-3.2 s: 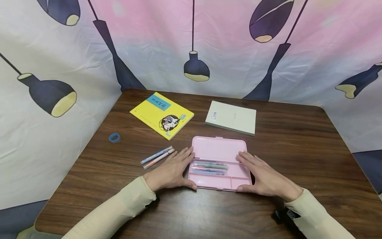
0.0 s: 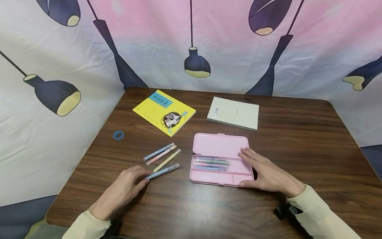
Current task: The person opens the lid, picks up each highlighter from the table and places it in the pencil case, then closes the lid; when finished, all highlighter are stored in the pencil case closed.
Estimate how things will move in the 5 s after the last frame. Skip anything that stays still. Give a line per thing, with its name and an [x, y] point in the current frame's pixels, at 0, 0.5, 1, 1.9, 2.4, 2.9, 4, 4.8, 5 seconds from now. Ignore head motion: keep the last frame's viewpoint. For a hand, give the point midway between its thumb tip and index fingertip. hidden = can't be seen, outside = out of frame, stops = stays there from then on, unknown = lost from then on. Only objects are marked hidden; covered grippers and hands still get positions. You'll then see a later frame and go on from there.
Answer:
light blue highlighter: [163, 171] [176, 159] [199, 155] [211, 165] stops
left hand: [146, 178] [157, 164] [181, 159] [195, 165] [195, 165] [195, 165] [185, 163] [149, 167] [150, 168]

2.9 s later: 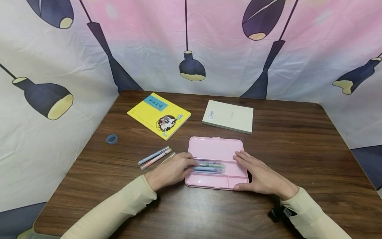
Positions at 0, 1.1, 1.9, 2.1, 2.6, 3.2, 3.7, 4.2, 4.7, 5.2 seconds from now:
yellow highlighter: [167, 159] [167, 159] [167, 159] [167, 159] [167, 159] [160, 167] [160, 168] [162, 170] [171, 167] [195, 171]
left hand: [191, 168] [180, 167] [144, 172] [144, 172] [148, 173] [149, 172] [148, 172] [147, 173] [156, 170] [178, 172]

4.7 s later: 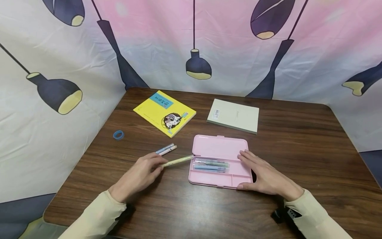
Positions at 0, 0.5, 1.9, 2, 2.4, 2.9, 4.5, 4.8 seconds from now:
yellow highlighter: [178, 161] [201, 166] [213, 176] stops
left hand: [161, 166] [182, 168] [196, 176] [196, 176] [197, 176] [197, 177] [150, 159] [150, 160]

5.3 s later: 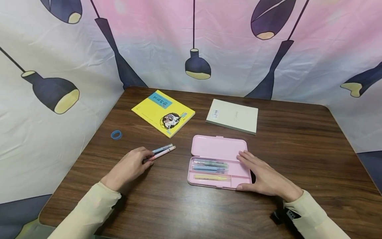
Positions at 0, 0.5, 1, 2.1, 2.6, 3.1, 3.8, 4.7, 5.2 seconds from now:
pink and white highlighter: [161, 154] [161, 155] [161, 156] [178, 149] [202, 157] [210, 169] [213, 173] stops
left hand: [148, 160] [148, 160] [148, 161] [164, 155] [185, 161] [196, 171] [198, 174] [198, 176] [199, 177]

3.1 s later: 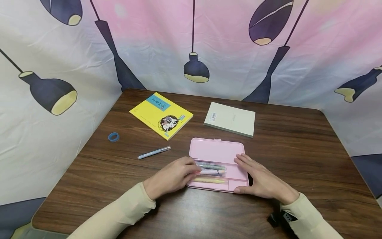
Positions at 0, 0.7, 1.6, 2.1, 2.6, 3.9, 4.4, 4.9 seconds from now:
left hand: [194, 174] [196, 177] [196, 178] [197, 180] [197, 180] [176, 161] [151, 153] [144, 154]

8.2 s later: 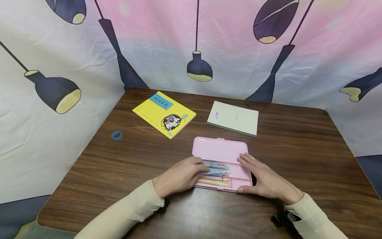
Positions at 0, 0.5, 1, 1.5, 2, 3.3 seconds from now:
blue patterned highlighter: [215, 172] [214, 177] [214, 178] [213, 179] stops

